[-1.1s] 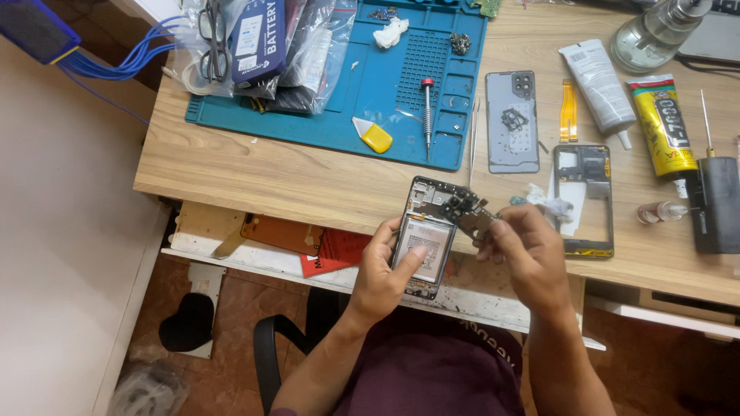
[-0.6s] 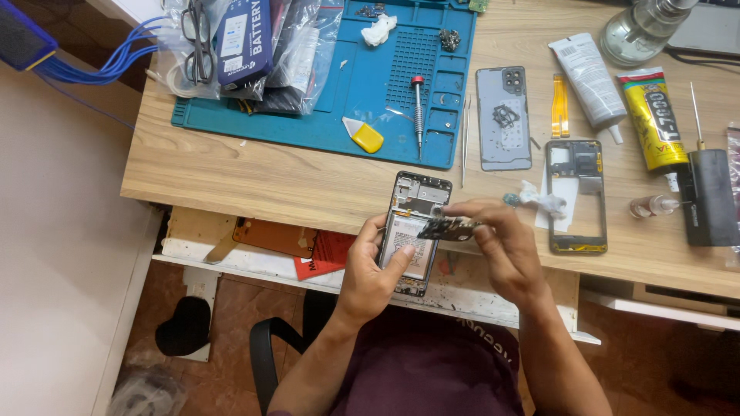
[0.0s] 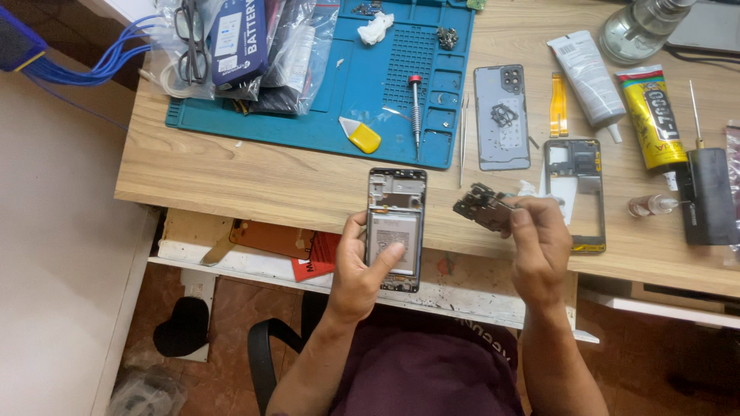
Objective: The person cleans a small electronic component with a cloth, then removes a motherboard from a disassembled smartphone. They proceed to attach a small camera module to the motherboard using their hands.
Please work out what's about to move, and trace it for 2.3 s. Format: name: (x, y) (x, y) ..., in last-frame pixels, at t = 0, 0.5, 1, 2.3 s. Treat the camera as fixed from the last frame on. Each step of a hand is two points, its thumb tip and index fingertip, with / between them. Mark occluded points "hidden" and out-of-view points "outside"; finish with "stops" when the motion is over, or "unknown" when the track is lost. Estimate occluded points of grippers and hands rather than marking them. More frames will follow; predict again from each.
opened smartphone body with battery: (395, 229) (389, 220) (381, 223) (391, 225)
phone motherboard: (483, 208) (452, 214) (444, 214) (444, 214)
metal tweezers: (462, 142) (462, 142) (462, 142) (460, 217)
left hand: (399, 245)/(385, 216) (393, 234)/(379, 209) (384, 242)/(369, 214) (403, 246)/(389, 212)
right hand: (525, 211)/(513, 214) (470, 214)/(486, 217) (459, 159)/(474, 154) (464, 217)/(456, 212)

